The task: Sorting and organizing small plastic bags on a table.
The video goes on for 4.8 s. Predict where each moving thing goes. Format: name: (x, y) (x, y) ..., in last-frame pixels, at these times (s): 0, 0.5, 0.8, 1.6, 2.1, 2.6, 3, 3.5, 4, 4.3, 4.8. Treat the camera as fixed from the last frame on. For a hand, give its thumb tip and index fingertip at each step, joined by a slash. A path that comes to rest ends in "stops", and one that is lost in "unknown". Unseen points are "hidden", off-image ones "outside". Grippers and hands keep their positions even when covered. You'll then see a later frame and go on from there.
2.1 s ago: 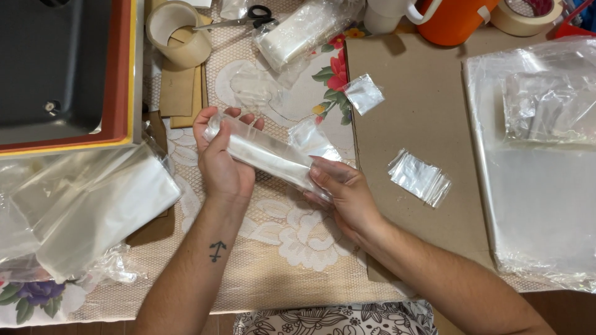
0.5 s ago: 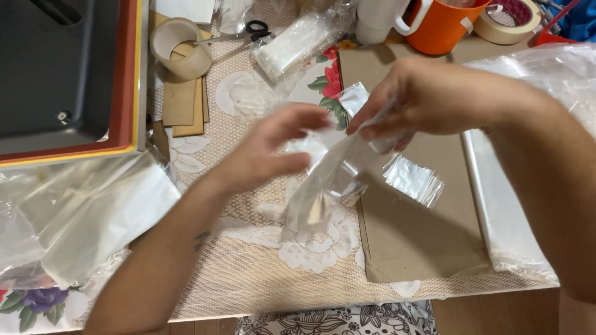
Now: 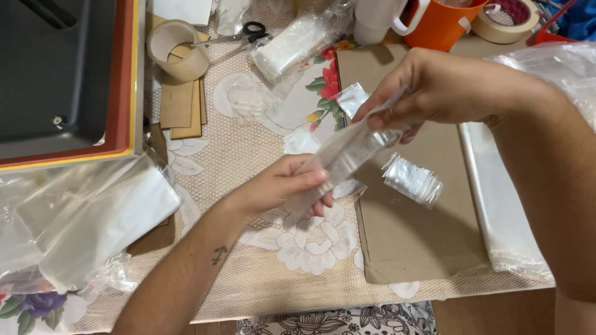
stack of long clear plastic bags: (343, 156) (259, 97) (266, 103) (289, 100) (268, 113) (277, 151) (273, 155) (257, 173) (245, 178) (250, 180) (262, 184)
single clear plastic bag: (317, 159) (317, 159) (317, 159) (317, 159) (317, 159) (317, 159) (317, 159) (317, 159) (324, 175) (322, 159) (307, 153)
left hand: (324, 177)/(332, 182) (298, 114)/(293, 90) (283, 93)/(284, 78) (308, 93)/(338, 81) (244, 86)/(258, 68) (193, 115)/(208, 103) (282, 159)/(293, 145) (238, 136)/(247, 137) (233, 136)/(250, 137) (239, 139)/(256, 141) (276, 159)/(282, 149)
right hand: (375, 128)/(355, 124) (310, 110)/(313, 101) (312, 123)/(316, 113) (329, 96)/(299, 75) (318, 131)/(310, 121) (322, 168)/(320, 158) (323, 172)/(324, 163) (296, 208)/(292, 204) (327, 191)/(329, 151) (334, 162)/(335, 151) (320, 152)/(319, 133)

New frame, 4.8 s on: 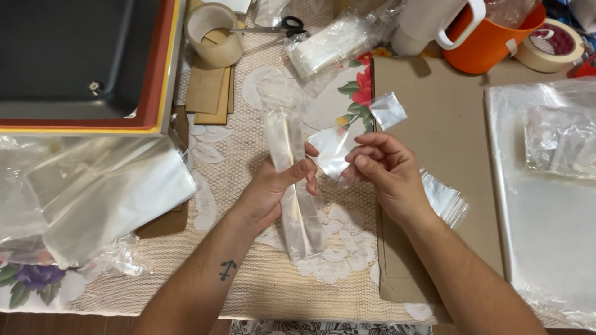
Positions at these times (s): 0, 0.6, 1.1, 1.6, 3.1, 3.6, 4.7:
stack of long clear plastic bags: (292, 184) (292, 186) (283, 176) (290, 182) (269, 170) (275, 176) (282, 181)
single clear plastic bag: (341, 158) (318, 176) (322, 177) (325, 186) hidden hidden hidden
folded clear plastic bag: (327, 147) (327, 147) (327, 147) (327, 147) (327, 147) (332, 158) (320, 145)
left hand: (313, 161)/(316, 151) (303, 150)/(304, 148) (286, 139)/(291, 139) (296, 144)/(311, 153) (252, 125)/(274, 126) (281, 135)/(285, 138) (290, 139)/(293, 143)
right hand: (356, 159)/(357, 140) (340, 194)/(336, 178) (338, 188)/(331, 160) (335, 159)/(330, 155) (356, 195)/(355, 169) (334, 166)/(336, 138) (335, 122)/(329, 101)

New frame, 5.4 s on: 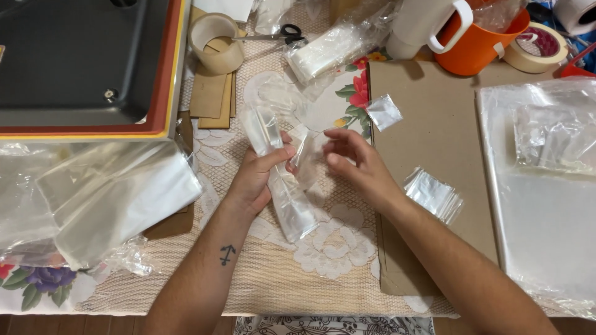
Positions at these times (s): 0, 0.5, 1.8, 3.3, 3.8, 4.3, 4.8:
stack of long clear plastic bags: (277, 174) (283, 174) (274, 171) (264, 163) (263, 163) (263, 162) (268, 168)
folded clear plastic bag: (307, 156) (311, 152) (301, 140) (305, 155) (304, 153) (313, 145) (295, 151)
left hand: (296, 150)/(291, 140) (304, 149)/(297, 139) (292, 141)/(284, 142) (278, 136)/(272, 138) (277, 133)/(273, 136) (278, 135)/(273, 136) (284, 140)/(280, 137)
right hand: (324, 159)/(324, 135) (309, 130)/(316, 121) (299, 144)/(309, 121) (318, 174)/(323, 142) (308, 135)/(306, 128) (328, 119)/(323, 115) (291, 130)/(297, 127)

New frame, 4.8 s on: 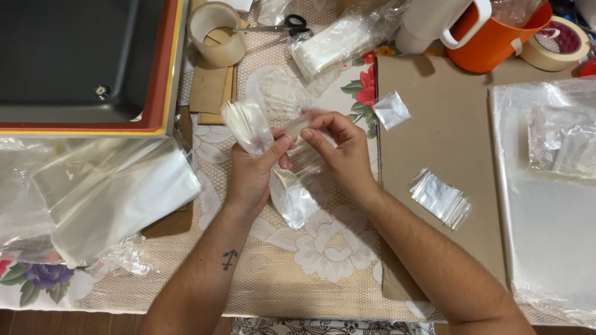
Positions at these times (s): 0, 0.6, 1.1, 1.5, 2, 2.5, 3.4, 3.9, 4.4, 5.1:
stack of long clear plastic bags: (272, 166) (284, 177) (284, 178) (266, 161) (265, 161) (271, 167) (269, 169) (271, 168) (274, 170) (289, 172)
folded clear plastic bag: (303, 154) (291, 168) hidden hidden hidden hidden hidden hidden hidden hidden
small stack of square clear bags: (439, 197) (439, 197) (439, 197) (439, 197) (439, 197) (451, 197) (450, 166) (462, 126) (439, 119) (318, 147)
small stack of shiny clear bags: hidden hidden hidden hidden hidden (439, 190) (437, 166) (428, 157) stops
left hand: (290, 137)/(285, 134) (250, 123)/(290, 129) (269, 132)/(287, 134) (242, 124)/(272, 117) (264, 129)/(272, 120) (272, 136)/(282, 130) (270, 138)/(280, 132) (271, 137)/(280, 132) (275, 136)/(284, 133) (305, 140)/(301, 135)
right hand: (298, 128)/(304, 124) (281, 131)/(285, 110) (285, 129)/(296, 95) (282, 186)/(308, 128) (301, 197)/(303, 168) (441, 213)/(459, 176) (458, 157)/(461, 150) (476, 118)/(471, 120) (455, 119)/(453, 116) (326, 151)/(325, 126)

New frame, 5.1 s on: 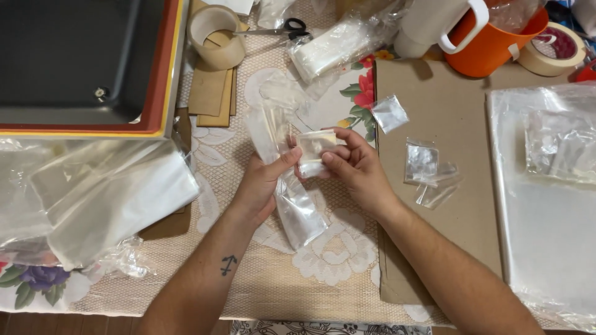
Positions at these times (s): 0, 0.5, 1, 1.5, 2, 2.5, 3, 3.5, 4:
stack of long clear plastic bags: (286, 179) (274, 174) (277, 178) (286, 182) (278, 173) (281, 170) (280, 171) (286, 179) (287, 181)
small stack of square clear bags: (316, 153) (326, 162) stops
narrow clear plastic bag: (438, 188) (438, 188) (455, 195) (398, 177) (301, 166) (307, 167) (304, 169) (289, 171) hidden
left hand: (302, 146)/(299, 141) (280, 141)/(285, 140) (281, 148)/(287, 144) (300, 155)/(297, 146) (296, 151)/(290, 138) (306, 160)/(292, 139) (300, 154)/(287, 138) (258, 133)/(297, 129) (268, 141)/(289, 141)
right hand: (324, 157)/(323, 131) (366, 157)/(370, 122) (445, 196)/(451, 182) (388, 170)/(395, 165) (312, 150)/(310, 156) (309, 160)/(310, 151) (307, 151)/(305, 147) (287, 125)/(281, 125) (280, 135)/(295, 115)

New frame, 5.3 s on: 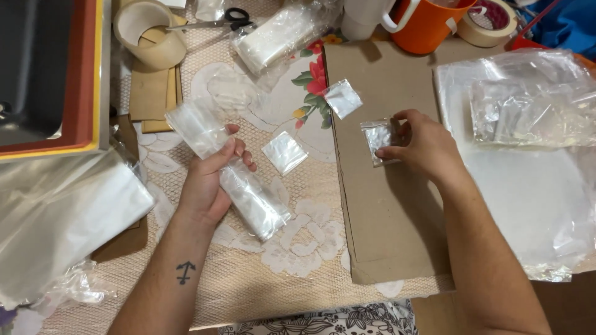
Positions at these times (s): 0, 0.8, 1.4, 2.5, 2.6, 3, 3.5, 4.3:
stack of long clear plastic bags: (230, 171) (211, 162) (214, 169) (210, 179) (212, 178) (221, 183) (227, 187) (247, 213)
left hand: (232, 140)/(237, 129) (202, 138)/(212, 124) (198, 142)/(212, 128) (176, 153)/(193, 140) (178, 150)/(193, 138) (181, 148)/(179, 128) (157, 146)/(172, 138) (147, 144)/(125, 110)
right hand: (381, 157)/(398, 120) (260, 209)/(253, 198) (258, 198)/(262, 207) (268, 194)/(260, 180) (267, 196)/(258, 182) (285, 197)/(278, 186) (286, 198)/(279, 189) (299, 210)/(292, 199)

